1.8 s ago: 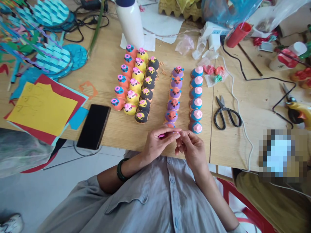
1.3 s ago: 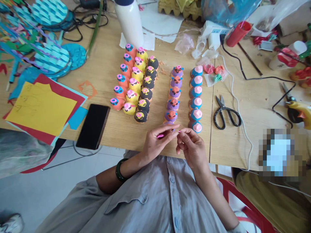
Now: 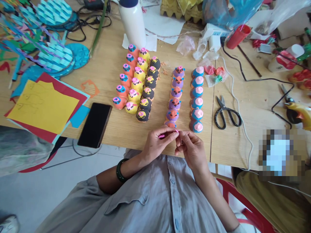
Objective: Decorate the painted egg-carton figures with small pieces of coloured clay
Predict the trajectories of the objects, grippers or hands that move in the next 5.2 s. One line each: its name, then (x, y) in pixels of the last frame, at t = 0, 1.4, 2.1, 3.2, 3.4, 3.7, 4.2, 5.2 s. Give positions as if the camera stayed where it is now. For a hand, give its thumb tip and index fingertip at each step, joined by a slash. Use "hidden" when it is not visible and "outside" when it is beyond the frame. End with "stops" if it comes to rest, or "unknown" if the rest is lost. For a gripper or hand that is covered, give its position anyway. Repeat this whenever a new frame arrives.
left hand: (179, 133)/(180, 131) (176, 130)/(177, 131) (177, 134)/(179, 133) (177, 134)/(178, 140) stops
right hand: (181, 132)/(178, 139) (180, 133)/(178, 133) (183, 131)/(181, 134) (180, 137)/(174, 134) (179, 137)/(175, 132) (179, 136)/(178, 135) (180, 136)/(178, 136) (182, 135)/(179, 133)

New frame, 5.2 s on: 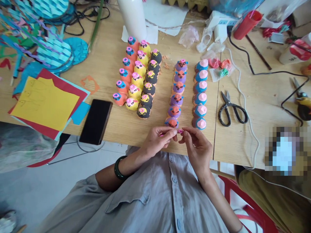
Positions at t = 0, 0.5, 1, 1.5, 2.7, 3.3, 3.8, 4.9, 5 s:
magenta clay lump: (162, 135) (162, 135) (162, 134) (163, 133) (165, 110) (165, 110) (161, 108) (155, 143) (157, 143)
small magenta clay piece: (180, 131) (180, 132) (179, 130) (178, 124) (174, 63) (175, 64) (169, 45) stops
left hand: (179, 129)/(180, 136) (180, 130)/(179, 135) (180, 130)/(180, 132) (178, 128)/(183, 126) (175, 104)/(183, 104) (175, 103)/(183, 103) (174, 98)/(181, 101) (156, 142)/(157, 146) (158, 140)/(158, 145)
right hand: (184, 132)/(181, 130) (184, 132)/(179, 131) (182, 132)/(179, 130) (182, 128)/(181, 128) (183, 69)/(183, 72) (183, 70)/(182, 72) (193, 69)/(186, 67) (155, 143)/(151, 139) (167, 136)/(162, 131)

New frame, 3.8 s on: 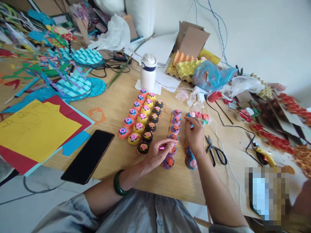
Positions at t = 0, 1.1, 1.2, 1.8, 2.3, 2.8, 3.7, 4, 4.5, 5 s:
purple egg-carton figure strip: (173, 134) (173, 134) (173, 134) (169, 131) (171, 126) stops
magenta clay lump: (162, 148) (154, 185) (155, 184) (159, 167) (167, 155) (170, 154) (168, 153) (167, 154) (164, 155) (161, 156)
small magenta clay piece: hidden hidden hidden hidden hidden hidden (171, 152) (177, 150) (178, 149) (173, 150)
left hand: (174, 142)/(178, 143) (157, 184)/(154, 189) (158, 182)/(155, 187) (162, 166)/(163, 168) (169, 152)/(167, 161) (173, 151)/(169, 156) (171, 150)/(168, 154) (166, 147)/(164, 148) (165, 153)/(167, 155) (177, 154)/(175, 147)
right hand: (187, 122)/(182, 119) (155, 185)/(150, 180) (166, 177)/(161, 171) (167, 151)/(169, 140) (171, 155)/(166, 149) (171, 154)/(169, 152) (168, 155)/(167, 152) (175, 151)/(173, 150) (179, 147)/(176, 151) (176, 148)/(174, 157)

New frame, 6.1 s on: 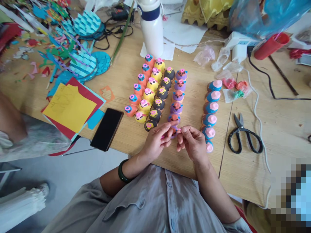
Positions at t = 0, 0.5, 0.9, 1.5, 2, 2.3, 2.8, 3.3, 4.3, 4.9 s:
left hand: (171, 123)/(179, 121) (174, 128)/(178, 123) (178, 131)/(180, 131) (178, 132)/(180, 127) (176, 130)/(178, 122) (175, 128)/(177, 128) (176, 130)/(179, 125) (175, 130)/(177, 128) (179, 132)/(182, 129) (178, 131)/(180, 132)

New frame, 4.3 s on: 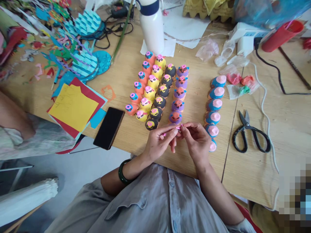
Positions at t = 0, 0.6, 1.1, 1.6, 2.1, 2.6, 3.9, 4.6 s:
left hand: (180, 130)/(183, 127) (179, 129)/(182, 130) (176, 131)/(181, 133) (178, 128)/(177, 136) (176, 131)/(182, 130) (175, 130)/(182, 127) (176, 125)/(173, 136) (173, 132)/(176, 134)
right hand: (181, 127)/(183, 127) (181, 129)/(178, 127) (178, 130)/(174, 128) (179, 129)/(177, 126) (179, 131)/(178, 127) (179, 128)/(178, 127) (175, 132)/(175, 127) (176, 131)/(177, 131)

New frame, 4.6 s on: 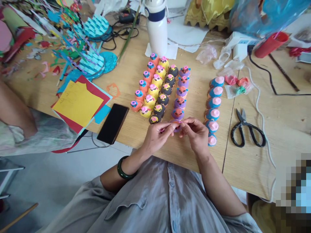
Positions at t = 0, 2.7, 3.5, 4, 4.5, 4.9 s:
right hand: (180, 123)/(180, 125) (146, 141)/(138, 144) (155, 140)/(150, 140) (158, 131)/(152, 128) (159, 129)/(154, 124) (168, 135)/(160, 128)

